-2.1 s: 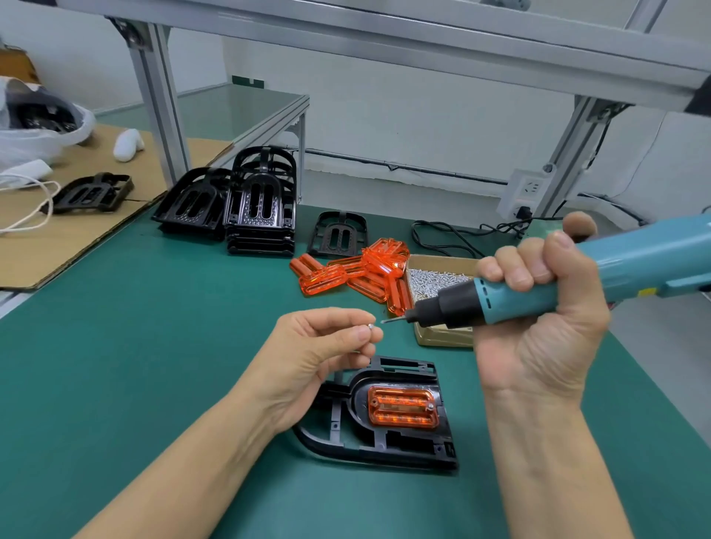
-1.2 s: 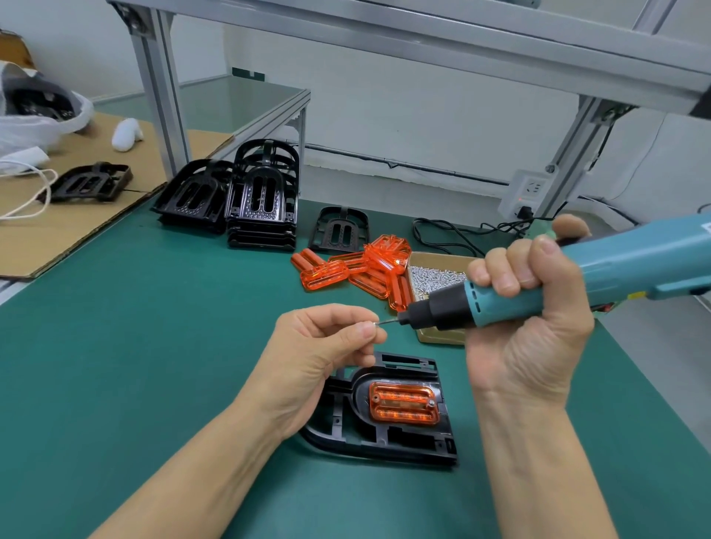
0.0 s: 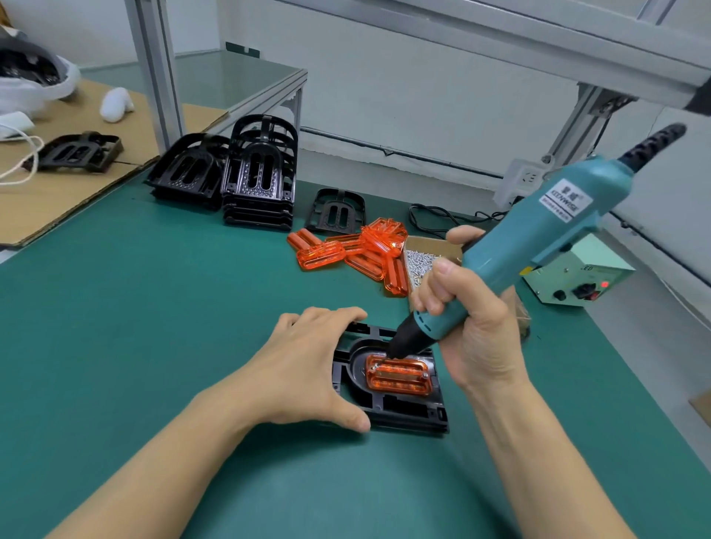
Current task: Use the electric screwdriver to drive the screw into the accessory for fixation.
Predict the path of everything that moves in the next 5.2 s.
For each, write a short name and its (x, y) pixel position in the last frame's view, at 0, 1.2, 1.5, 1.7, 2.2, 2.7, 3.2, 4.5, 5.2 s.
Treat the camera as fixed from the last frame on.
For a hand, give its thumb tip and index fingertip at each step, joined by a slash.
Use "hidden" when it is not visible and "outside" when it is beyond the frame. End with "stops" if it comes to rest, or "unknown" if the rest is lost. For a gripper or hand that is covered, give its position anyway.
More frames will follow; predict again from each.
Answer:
teal electric screwdriver: (511, 250) (447, 234) (449, 240) (445, 238) (489, 227) (686, 262) (669, 384) (583, 397) (580, 385)
black base with orange reflector: (372, 380) (370, 380) (369, 381) (369, 380) (370, 379) (372, 375) (379, 366) (375, 365) (372, 364)
left hand: (371, 429)/(370, 306) (372, 427)/(366, 307) (373, 426)/(365, 309) (372, 426)/(365, 311) (368, 423)/(369, 313) (369, 429)/(368, 312) (371, 419)/(370, 310) (372, 414)/(367, 303) (372, 413)/(359, 293)
right hand: (429, 266)/(444, 239) (376, 274)/(403, 255) (376, 280)/(395, 253) (374, 283)/(387, 248) (403, 272)/(413, 232) (598, 231)/(614, 245) (622, 335)/(627, 355) (528, 350)/(586, 381) (463, 312)/(459, 274)

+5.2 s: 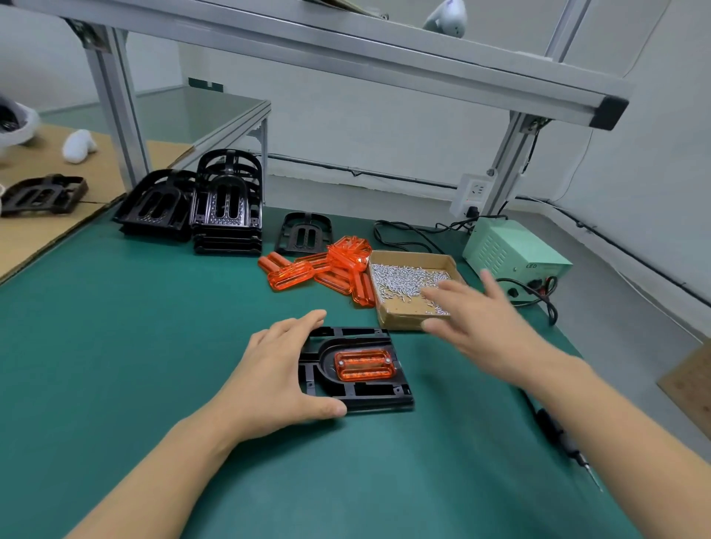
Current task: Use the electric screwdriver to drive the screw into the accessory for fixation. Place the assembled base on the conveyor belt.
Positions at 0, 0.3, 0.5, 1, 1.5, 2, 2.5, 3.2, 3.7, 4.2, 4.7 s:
black base with orange reflector: (342, 370) (344, 373) (346, 373) (328, 344) (282, 308) (180, 299) outside outside outside stops
left hand: (344, 415)/(326, 306) (345, 415)/(325, 300) (343, 415)/(325, 300) (311, 371)/(269, 269) (260, 298)/(210, 265) (115, 308)/(45, 268) outside outside outside outside outside
right hand: (422, 314)/(417, 281) (357, 336)/(340, 307) (349, 336)/(335, 311) (350, 319)/(349, 306) (298, 304)/(292, 289) (182, 306)/(176, 266) outside outside outside outside (14, 319)/(19, 269)

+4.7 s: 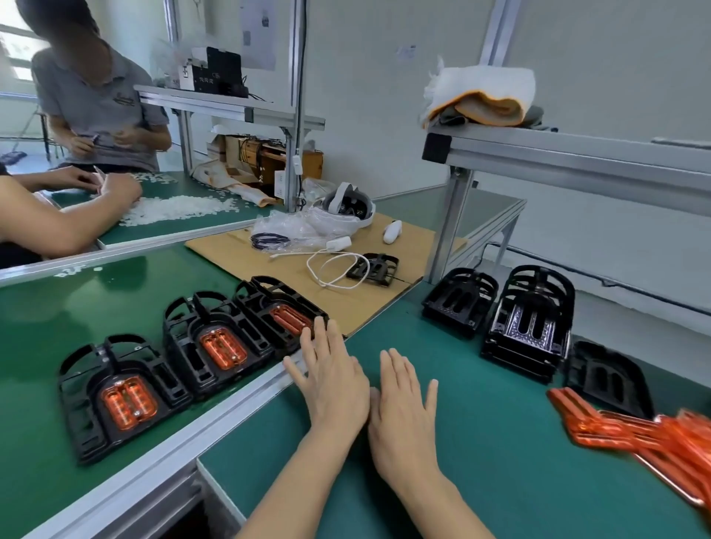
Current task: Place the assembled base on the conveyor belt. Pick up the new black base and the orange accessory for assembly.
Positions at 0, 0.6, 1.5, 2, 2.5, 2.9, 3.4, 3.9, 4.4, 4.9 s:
black plastic base: (608, 380) (608, 380) (608, 380) (598, 371) (632, 344) outside (688, 536) outside outside outside
left hand: (342, 350)/(321, 310) (542, 394)/(525, 343) (575, 454)/(570, 410) (569, 447)/(565, 414) (572, 445)/(567, 414) (586, 429)/(591, 405) (643, 447)/(645, 441) (618, 497)/(587, 481) (629, 507)/(615, 462) (640, 497)/(618, 473)
right hand: (380, 379)/(390, 340) (577, 419)/(597, 377) (616, 392)/(610, 378) (620, 403)/(609, 390) (627, 369)/(628, 360) outside outside outside outside outside/(691, 421)

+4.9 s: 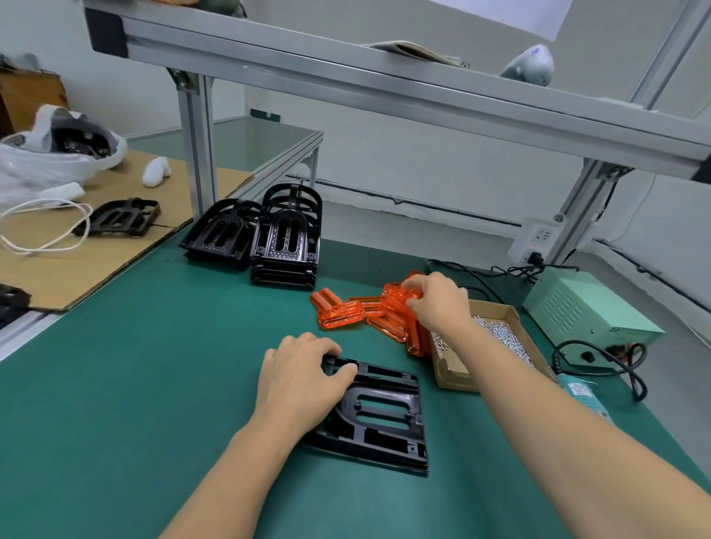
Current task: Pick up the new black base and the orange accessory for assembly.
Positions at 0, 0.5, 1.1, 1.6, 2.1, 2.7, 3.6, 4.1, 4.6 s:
orange reflector: (410, 289) (414, 286) (369, 366) (386, 360) (392, 387) (387, 407) (381, 407) (382, 402) (380, 410)
left hand: (354, 353)/(345, 342) (347, 348)/(343, 339) (356, 337)/(371, 327) (366, 347)/(371, 330) (343, 338)/(354, 334) (364, 383)/(365, 361) (357, 382)/(353, 354) (355, 375)/(352, 348) (358, 371)/(355, 351)
right hand: (412, 294)/(400, 284) (415, 287)/(410, 287) (394, 384)/(382, 383) (401, 395)/(406, 356) (412, 412)/(407, 375) (403, 425)/(394, 380) (395, 416)/(392, 382) (408, 406)/(404, 386) (403, 407)/(396, 383)

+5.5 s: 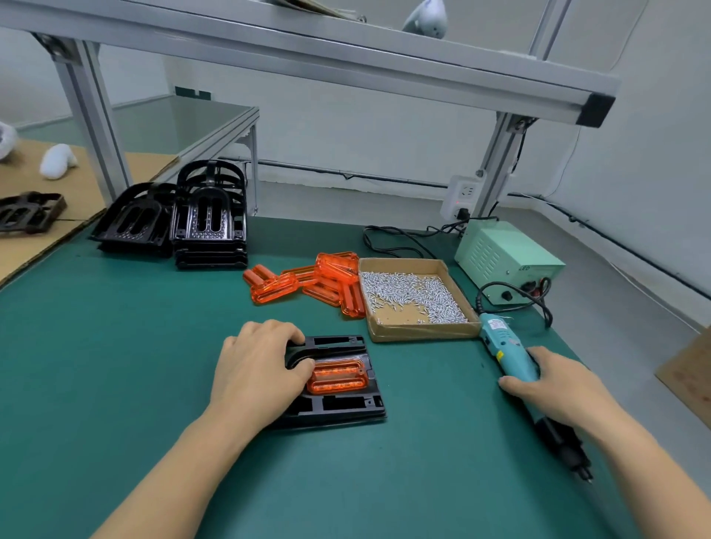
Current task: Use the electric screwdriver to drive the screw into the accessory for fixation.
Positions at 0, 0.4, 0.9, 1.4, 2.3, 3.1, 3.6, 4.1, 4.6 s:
teal electric screwdriver: (531, 385) (585, 324) (588, 273) (595, 280) (565, 248) (477, 234) (469, 238) (481, 244) (443, 243)
orange reflector: (337, 377) (340, 380) (342, 381) (342, 381) (342, 381) (342, 381) (342, 381) (342, 381) (351, 381)
small silver screw: hidden hidden hidden hidden (351, 299) (342, 305) (344, 309) (352, 311) (370, 362)
left hand: (312, 346)/(305, 329) (326, 360)/(320, 326) (381, 291)/(387, 289) (407, 297)/(398, 301) (349, 305)/(358, 299) (344, 315)/(352, 304) (343, 317)/(348, 310) (346, 313)/(353, 298) (352, 372)/(370, 384)
right hand: (500, 379)/(522, 361) (539, 326)/(529, 297) (515, 257)/(526, 241) (506, 268)/(522, 261) (504, 231)/(517, 235) (476, 218)/(482, 218) (460, 224)/(470, 214) (473, 225)/(482, 217) (415, 252)/(424, 235)

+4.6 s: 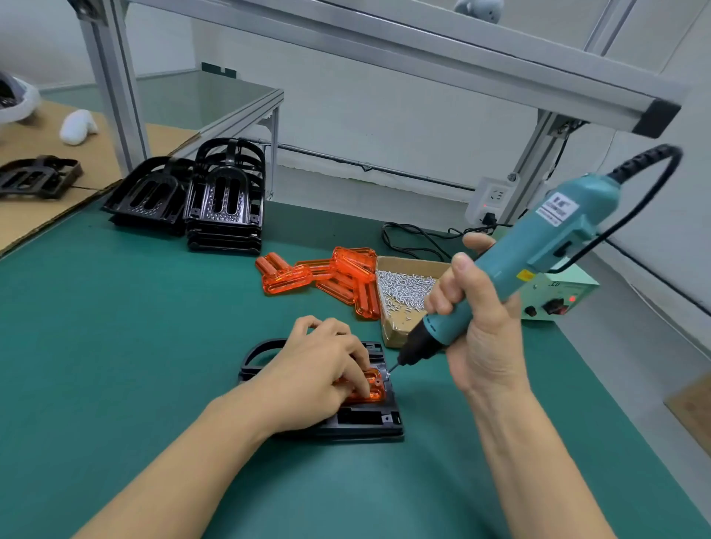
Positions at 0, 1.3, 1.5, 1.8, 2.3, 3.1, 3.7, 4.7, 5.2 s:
teal electric screwdriver: (513, 261) (487, 267) (485, 267) (471, 259) (431, 252) (456, 255) (461, 262) (583, 302) (587, 304)
left hand: (363, 379)/(381, 393) (363, 381)/(380, 394) (364, 381)/(381, 395) (364, 382)/(382, 395) (363, 381)/(385, 392) (360, 382)/(385, 392) (360, 384)/(384, 395) (403, 297)/(408, 299) (406, 308)/(406, 312)
right hand: (449, 259)/(461, 241) (420, 272)/(432, 249) (419, 272)/(431, 249) (404, 272)/(415, 250) (370, 269)/(375, 246) (393, 275)/(411, 250) (386, 292)/(407, 270) (516, 280)/(540, 273) (521, 280)/(542, 274)

